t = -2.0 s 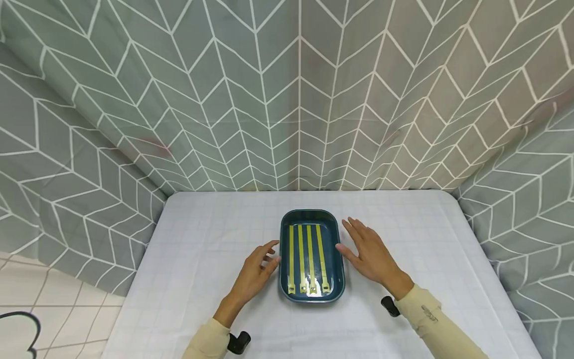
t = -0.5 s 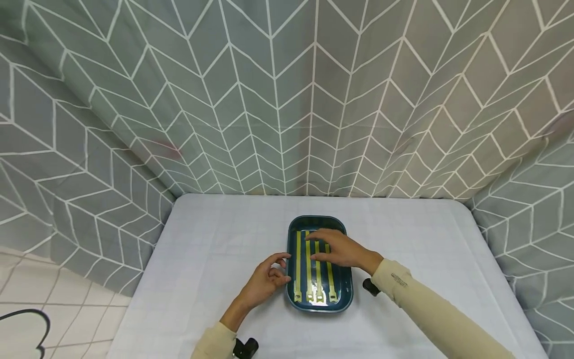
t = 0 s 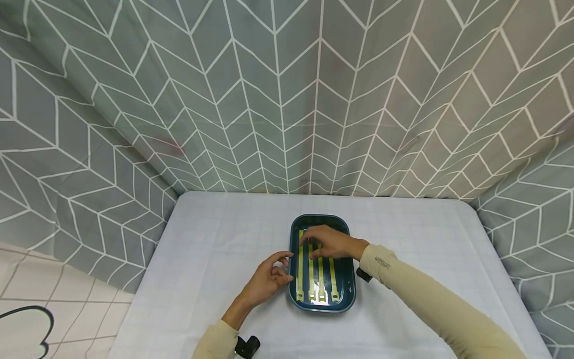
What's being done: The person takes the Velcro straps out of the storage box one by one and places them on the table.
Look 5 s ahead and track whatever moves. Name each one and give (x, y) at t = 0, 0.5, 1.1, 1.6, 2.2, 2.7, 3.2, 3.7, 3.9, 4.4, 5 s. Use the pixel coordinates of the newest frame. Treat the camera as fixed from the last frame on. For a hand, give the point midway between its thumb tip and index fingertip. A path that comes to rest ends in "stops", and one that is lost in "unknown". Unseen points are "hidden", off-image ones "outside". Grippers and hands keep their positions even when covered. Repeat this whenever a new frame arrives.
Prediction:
yellow Velcro strap: (300, 264) (300, 264) (300, 264) (300, 264) (299, 263) (300, 264) (300, 264) (300, 263) (300, 262) (304, 256) (305, 244)
right hand: (303, 253) (300, 260) (299, 264) (298, 264) (298, 265) (298, 265) (297, 265) (295, 264) (299, 263) (301, 259) (302, 249)

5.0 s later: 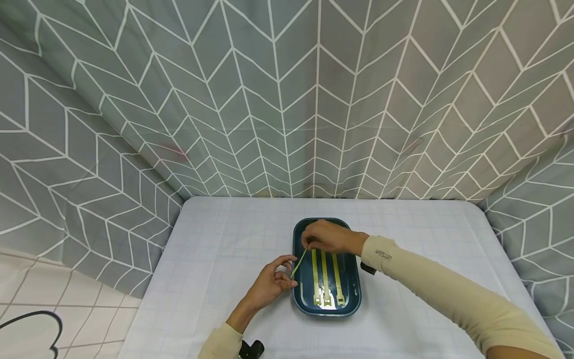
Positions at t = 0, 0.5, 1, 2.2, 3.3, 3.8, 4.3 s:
yellow Velcro strap: (308, 247) (308, 237) (321, 227) (357, 211) (384, 245) (394, 258) (400, 264)
right hand: (305, 252) (304, 240) (316, 227) (357, 212) (384, 243) (394, 256) (400, 262)

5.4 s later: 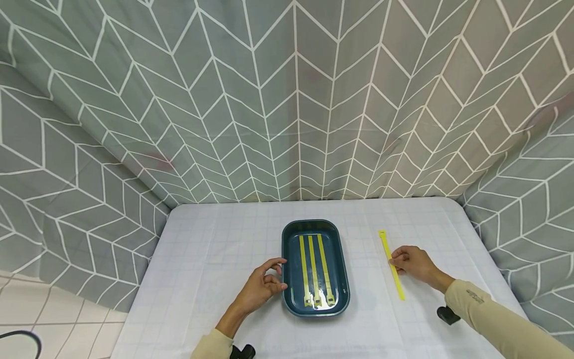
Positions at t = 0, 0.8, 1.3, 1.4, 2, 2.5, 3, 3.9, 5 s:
right hand: (393, 264) (394, 264) (394, 263) (393, 263) (389, 253) (380, 239) (366, 229) (340, 228) (309, 249)

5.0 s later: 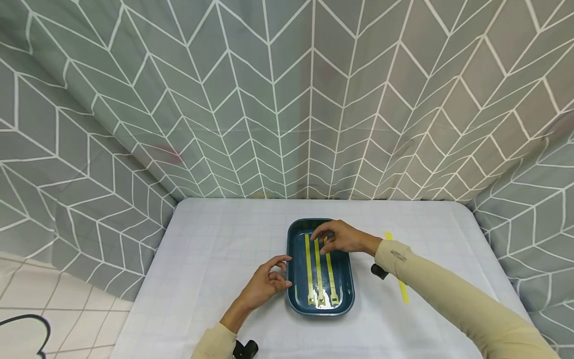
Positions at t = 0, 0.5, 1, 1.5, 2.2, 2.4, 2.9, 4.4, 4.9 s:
yellow Velcro strap: (309, 268) (309, 268) (309, 268) (309, 268) (308, 268) (308, 268) (307, 269) (306, 260) (304, 248)
right hand: (315, 248) (308, 264) (306, 274) (305, 277) (306, 276) (305, 277) (305, 277) (301, 265) (301, 253)

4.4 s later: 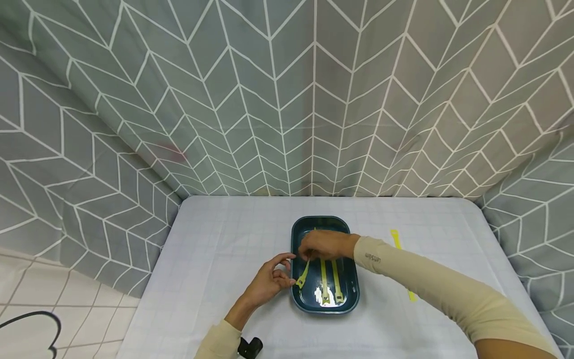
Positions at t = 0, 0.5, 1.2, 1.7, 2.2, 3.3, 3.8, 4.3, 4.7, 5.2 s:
yellow Velcro strap: (309, 258) (308, 246) (319, 230) (339, 227) (351, 225) (380, 251) (385, 260) (387, 263) stops
right hand: (305, 264) (305, 251) (313, 230) (331, 219) (348, 216) (381, 247) (386, 255) (388, 259) stops

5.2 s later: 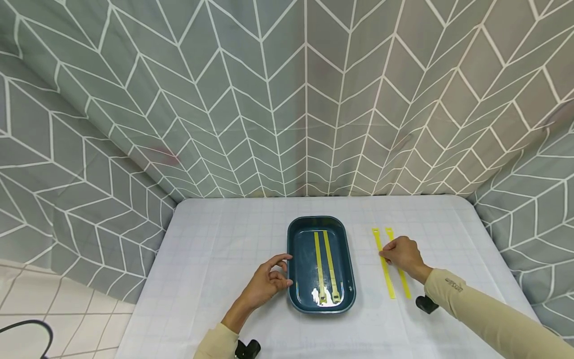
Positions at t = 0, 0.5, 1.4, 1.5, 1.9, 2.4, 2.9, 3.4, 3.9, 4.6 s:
right hand: (384, 257) (385, 257) (373, 237) (371, 235) (361, 230) (341, 231) (326, 238) (317, 255) (309, 265) (312, 275)

